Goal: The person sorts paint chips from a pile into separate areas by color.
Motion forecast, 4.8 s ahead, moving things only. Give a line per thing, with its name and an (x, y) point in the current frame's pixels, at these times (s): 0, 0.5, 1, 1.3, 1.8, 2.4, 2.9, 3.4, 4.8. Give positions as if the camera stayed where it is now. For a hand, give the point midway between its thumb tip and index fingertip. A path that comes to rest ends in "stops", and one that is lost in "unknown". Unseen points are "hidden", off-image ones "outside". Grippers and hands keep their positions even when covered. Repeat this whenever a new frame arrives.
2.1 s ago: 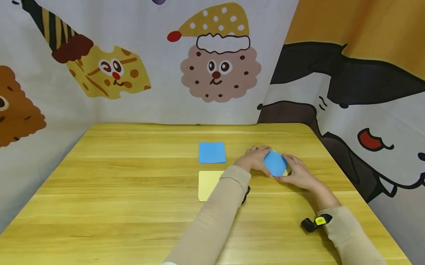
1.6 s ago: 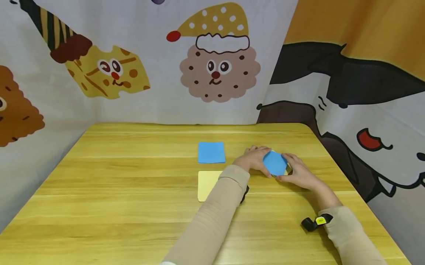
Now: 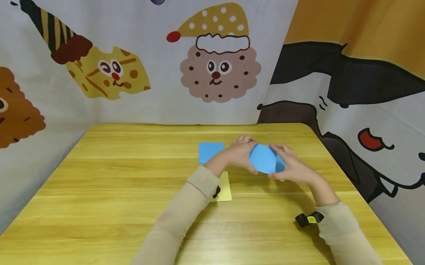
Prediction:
blue paint chip: (263, 158) (246, 157) (230, 155) (222, 153) (214, 150) (211, 151) stops
left hand: (261, 158) (243, 155) (228, 154) (220, 152) (212, 150) (208, 151) (209, 153) (207, 150) (267, 162)
right hand: (271, 160) (255, 158) (239, 156) (231, 153) (222, 150) (218, 150) (219, 152) (223, 153) (280, 164)

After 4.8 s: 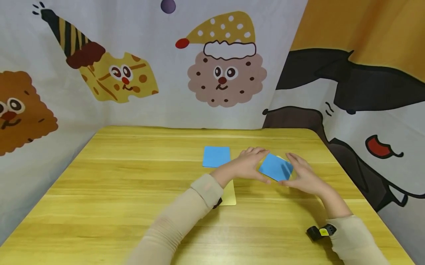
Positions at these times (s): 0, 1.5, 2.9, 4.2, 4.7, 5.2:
blue paint chip: (276, 168) (279, 168) (273, 161) (231, 152) (222, 155) (218, 156)
left hand: (272, 166) (277, 167) (272, 159) (230, 151) (220, 154) (217, 156)
right hand: (285, 168) (285, 171) (281, 163) (240, 153) (229, 155) (225, 156)

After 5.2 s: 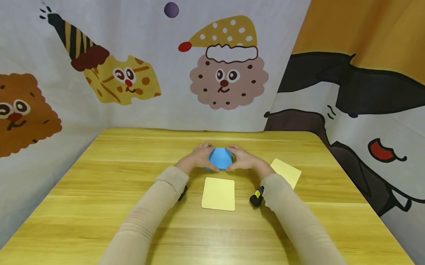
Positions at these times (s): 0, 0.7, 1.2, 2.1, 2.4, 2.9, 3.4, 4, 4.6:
left hand: (218, 158) (219, 156) (231, 159) (272, 176) (278, 173) (282, 170) (287, 173) stops
right hand: (226, 158) (231, 158) (247, 162) (282, 175) (292, 175) (295, 173) (292, 177) stops

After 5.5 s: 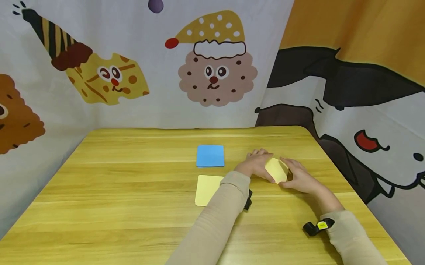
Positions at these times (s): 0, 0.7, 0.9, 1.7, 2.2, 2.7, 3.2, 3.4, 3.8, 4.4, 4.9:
yellow paint chip: (276, 170) (279, 172) (279, 172) (280, 173) (272, 169) (251, 172) (229, 178) (223, 181) (218, 186) (213, 192) (211, 194)
left hand: (277, 168) (279, 173) (279, 173) (278, 171) (269, 167) (250, 171) (227, 178) (221, 181) (216, 187) (211, 192) (213, 187)
right hand: (281, 171) (282, 174) (282, 174) (285, 173) (279, 169) (259, 173) (237, 178) (230, 181) (224, 186) (219, 191) (222, 190)

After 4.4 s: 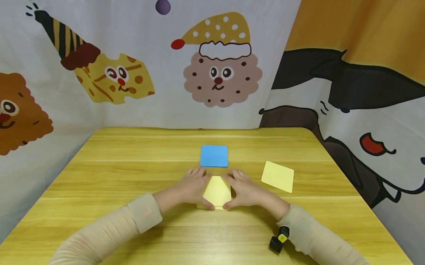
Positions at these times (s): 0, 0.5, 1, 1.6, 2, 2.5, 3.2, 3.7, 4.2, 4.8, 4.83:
left hand: (214, 192) (216, 187) (239, 191) (272, 184) (281, 179) (280, 175) (276, 175) (277, 175) (279, 177) (277, 173) (276, 173)
right hand: (223, 191) (225, 191) (246, 185) (279, 178) (287, 178) (289, 179) (288, 180) (287, 180) (289, 179) stops

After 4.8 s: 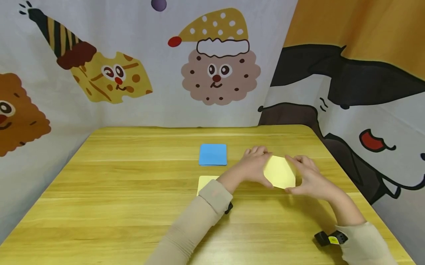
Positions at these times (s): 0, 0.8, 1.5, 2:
yellow paint chip: (280, 172) (245, 175) (220, 186) (215, 191)
left hand: (275, 171) (241, 175) (216, 186) (212, 192)
right hand: (287, 174) (253, 176) (227, 186) (222, 192)

